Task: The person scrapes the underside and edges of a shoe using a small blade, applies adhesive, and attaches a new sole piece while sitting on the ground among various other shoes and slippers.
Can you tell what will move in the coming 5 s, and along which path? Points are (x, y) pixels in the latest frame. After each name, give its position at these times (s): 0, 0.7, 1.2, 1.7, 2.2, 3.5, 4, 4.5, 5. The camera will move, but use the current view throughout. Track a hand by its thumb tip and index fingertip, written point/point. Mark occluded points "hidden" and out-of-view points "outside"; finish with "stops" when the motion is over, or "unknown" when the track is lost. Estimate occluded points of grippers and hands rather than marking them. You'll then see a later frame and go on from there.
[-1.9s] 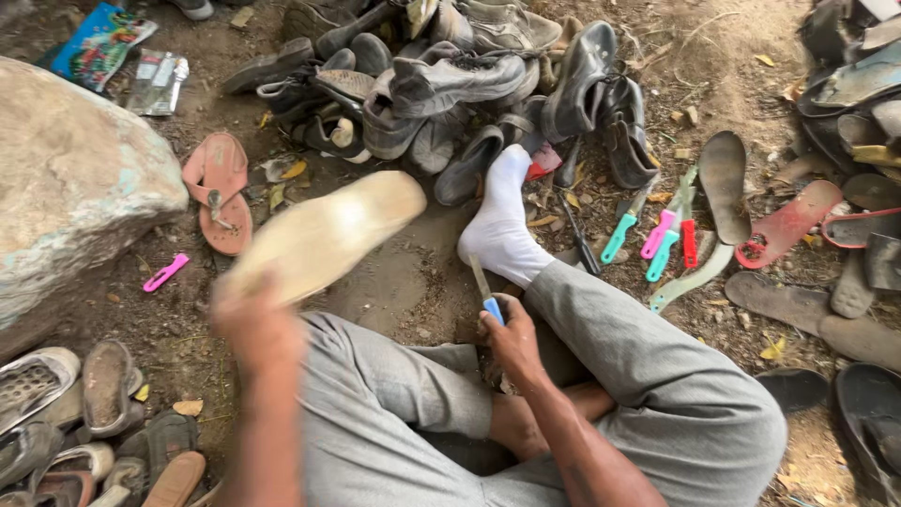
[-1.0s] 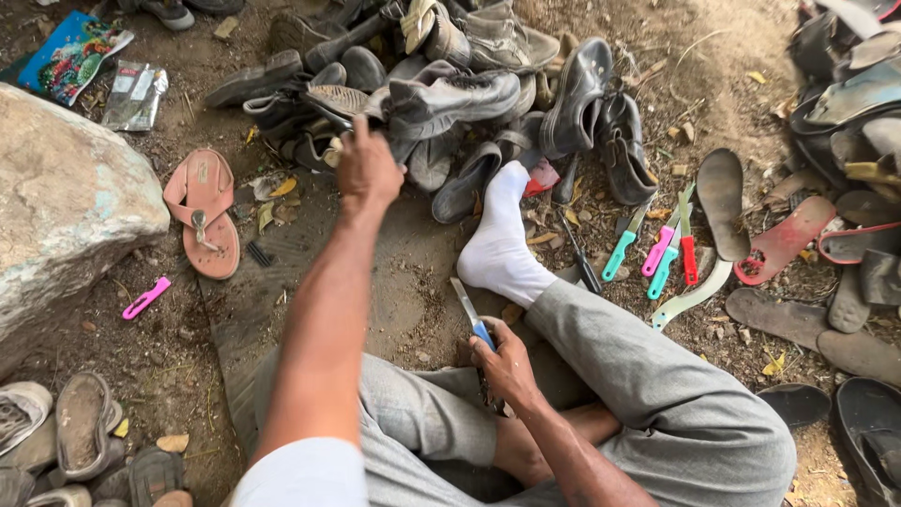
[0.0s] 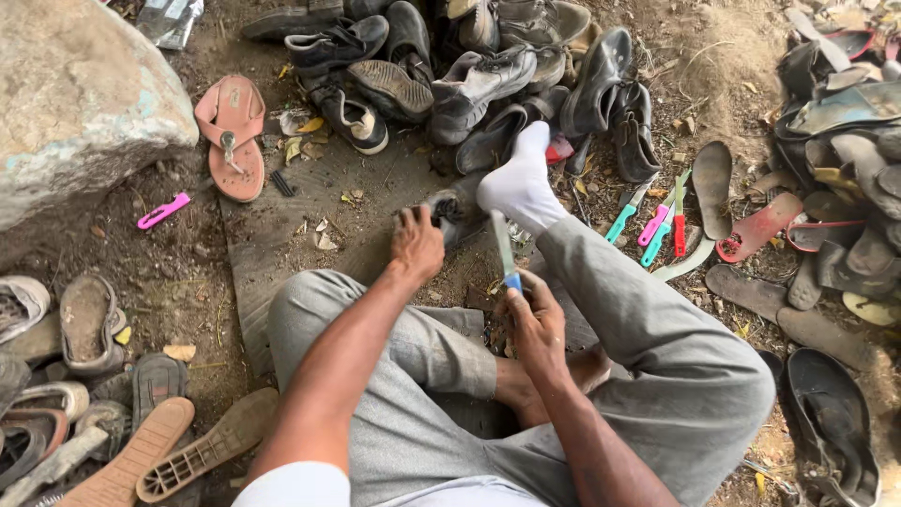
blue-handled knife: (507, 261) (455, 247) (460, 255) (453, 264) (454, 271) hidden (490, 335) (499, 272) (480, 297)
dark lace-up shoe: (450, 214) (441, 222) (445, 222) (441, 227) (451, 225) (498, 258) (522, 267) (445, 261) (436, 264)
left hand: (437, 234)/(429, 230) (422, 254)/(424, 262) (434, 254)/(430, 262) (436, 264)/(433, 265) (447, 267)/(438, 264) (488, 255)/(491, 262) (487, 296)/(498, 290) (500, 264)/(489, 266) (489, 250)/(479, 251)
right hand: (512, 291)/(511, 271) (469, 253)/(474, 273) (478, 287)/(470, 259) (469, 299)/(467, 277) (465, 296)/(459, 277) (472, 321)/(475, 319) (486, 344)/(483, 338) (498, 279)/(498, 271) (483, 305)/(481, 301)

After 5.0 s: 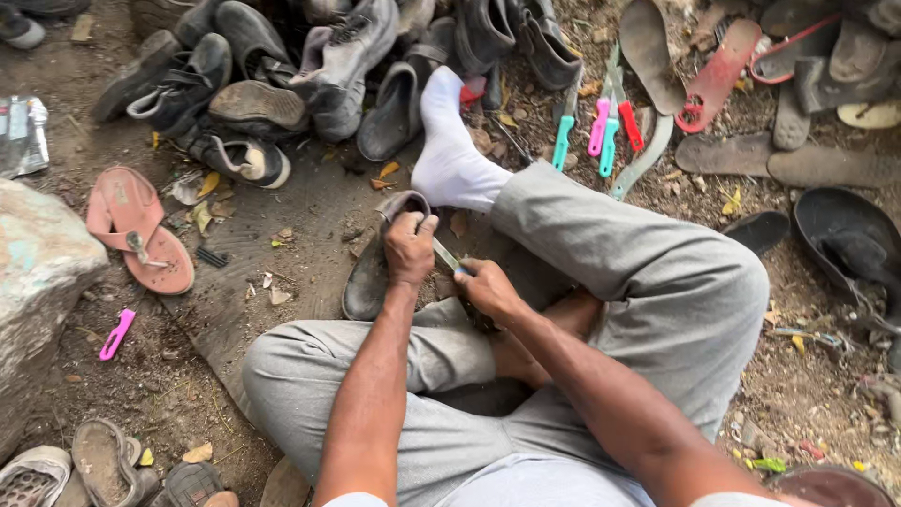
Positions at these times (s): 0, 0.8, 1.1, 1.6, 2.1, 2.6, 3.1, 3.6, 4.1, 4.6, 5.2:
blue-handled knife: (450, 262) (434, 249) (440, 303) (455, 244) (467, 257) (474, 299) (466, 304) (454, 293) (473, 258) (448, 247) (422, 236)
dark lace-up shoe: (380, 261) (392, 242) (390, 246) (408, 229) (418, 234) (414, 229) (418, 228) (405, 235) (406, 263) (418, 285) (421, 282)
left hand: (435, 215)/(427, 220) (418, 206)/(414, 212) (414, 207)/(415, 214) (442, 209)/(418, 213) (439, 209)/(418, 213) (432, 202)/(414, 213) (421, 200)/(416, 217) (387, 209)/(407, 206) (372, 225)/(365, 220) (410, 225)/(393, 217) (408, 243)/(403, 260)
right hand: (455, 271)/(454, 265) (436, 260)/(434, 261) (444, 302)/(443, 292) (454, 252)/(454, 239) (467, 261)/(464, 258) (472, 300)/(470, 295) (461, 314)/(465, 307) (452, 309)/(457, 308) (483, 277)/(480, 251) (438, 229)/(429, 219) (445, 255)/(443, 246)

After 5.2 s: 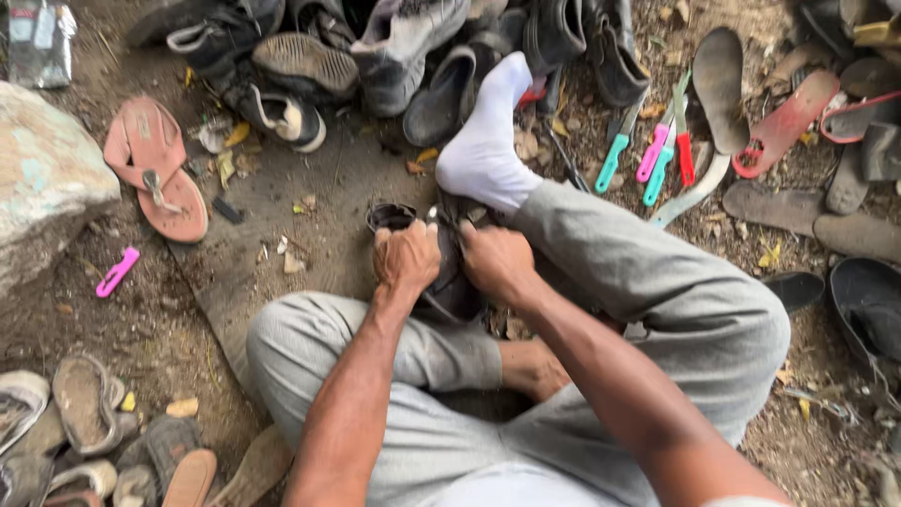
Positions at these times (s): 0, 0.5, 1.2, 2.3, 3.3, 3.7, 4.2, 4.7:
blue-handled knife: (450, 221) (476, 267) (477, 265) (533, 262) (491, 266) (512, 245) (535, 228) (528, 232)
dark lace-up shoe: (439, 268) (438, 277) (442, 286) (354, 216) (434, 249) (274, 196) hidden hidden
left hand: (434, 226)/(425, 242) (428, 241)/(420, 259) (434, 272)/(421, 288) (353, 222)/(340, 223) (459, 265)/(439, 236) (288, 212)/(276, 202) (609, 83)/(604, 55) (454, 255)/(449, 268)
right hand: (470, 245)/(469, 235) (491, 286)/(487, 271) (498, 278)/(485, 270) (550, 281)/(542, 256) (518, 283)/(501, 269) (530, 273)/(513, 258) (544, 255)/(530, 239) (533, 251)/(522, 239)

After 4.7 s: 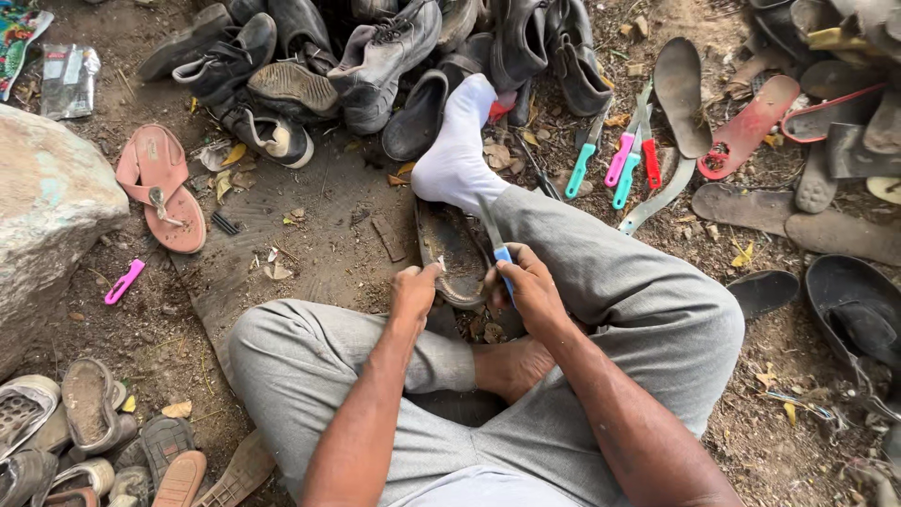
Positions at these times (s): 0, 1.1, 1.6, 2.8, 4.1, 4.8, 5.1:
blue-handled knife: (497, 242) (472, 248) (476, 238) (475, 273) (426, 252) (415, 253) (419, 287)
grey strapped sandal: (417, 115) (417, 115) (417, 115) (355, 226) (379, 230) stops
left hand: (434, 268)/(431, 282) (401, 176)/(388, 155) (402, 133)/(382, 103) (387, 250)/(361, 254) (398, 236)/(387, 250) stops
right hand: (501, 259)/(493, 249) (480, 264)/(474, 276) (484, 249)/(491, 281) (476, 288)/(469, 268) (433, 259)/(425, 252) (413, 259)/(415, 259) (419, 295)/(422, 282)

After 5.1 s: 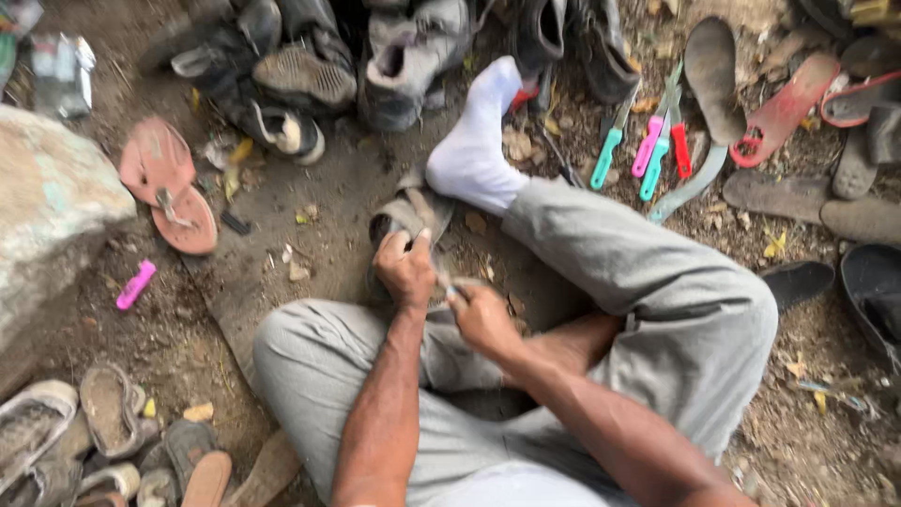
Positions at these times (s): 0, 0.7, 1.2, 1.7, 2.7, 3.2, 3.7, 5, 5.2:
blue-handled knife: (446, 282) (443, 267) hidden hidden (455, 202) (428, 181) (433, 200) (421, 210) (416, 209)
left hand: (423, 229)/(412, 246) (390, 218)/(377, 198) (368, 208)/(367, 215) (366, 205)/(367, 220) (423, 189)/(412, 173) (411, 182)/(407, 176) (404, 177)/(389, 173) (396, 191)/(373, 183) (398, 191)/(391, 193)
right hand: (447, 291)/(448, 276) (447, 282)/(447, 275) (422, 239)/(426, 243) (407, 248)/(417, 255) (477, 240)/(465, 201) (446, 217)/(438, 184) (446, 222)/(435, 191) (429, 219)/(421, 195) (422, 214)/(414, 193)

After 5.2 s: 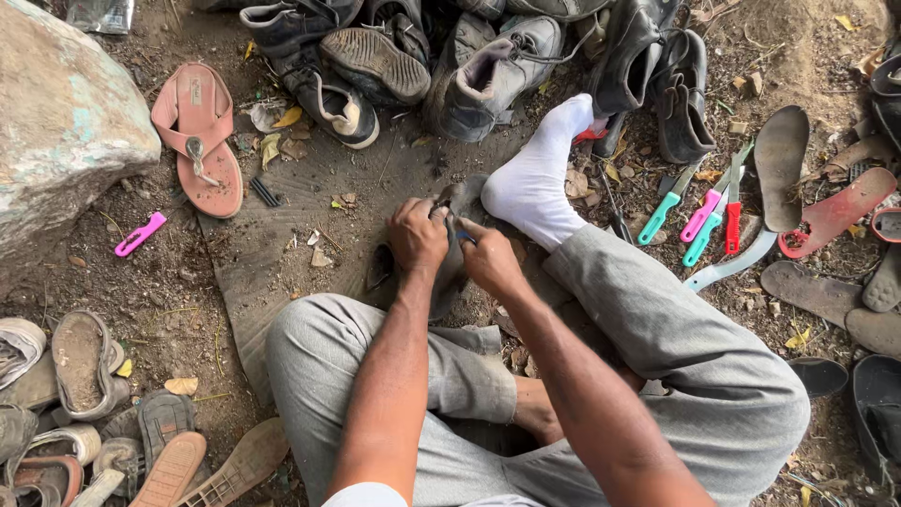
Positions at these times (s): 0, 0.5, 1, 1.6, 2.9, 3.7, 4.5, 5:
blue-handled knife: (459, 230) (453, 235) (554, 308) (546, 311) (624, 262) (733, 256) (533, 261) (560, 266)
grey strapped sandal: (450, 246) (447, 246) (470, 256) (470, 256) (487, 267) hidden hidden hidden
grey high-top sneaker: (500, 76) (500, 76) (500, 76) (500, 76) (500, 76) (500, 76) (420, 208) (431, 182)
left hand: (443, 208)/(435, 208) (436, 202)/(430, 207) (434, 224)/(420, 222) (714, 299)/(700, 234) (417, 224)/(421, 243) (453, 203)/(436, 198) (435, 262)/(415, 244) (442, 233)/(413, 239)
right hand: (464, 236)/(460, 213) (462, 255)/(454, 232) (554, 336)/(558, 308) (554, 327)/(557, 303) (569, 275)/(602, 287) (703, 243)/(691, 243) (538, 291)/(526, 284) (545, 288)/(548, 308)

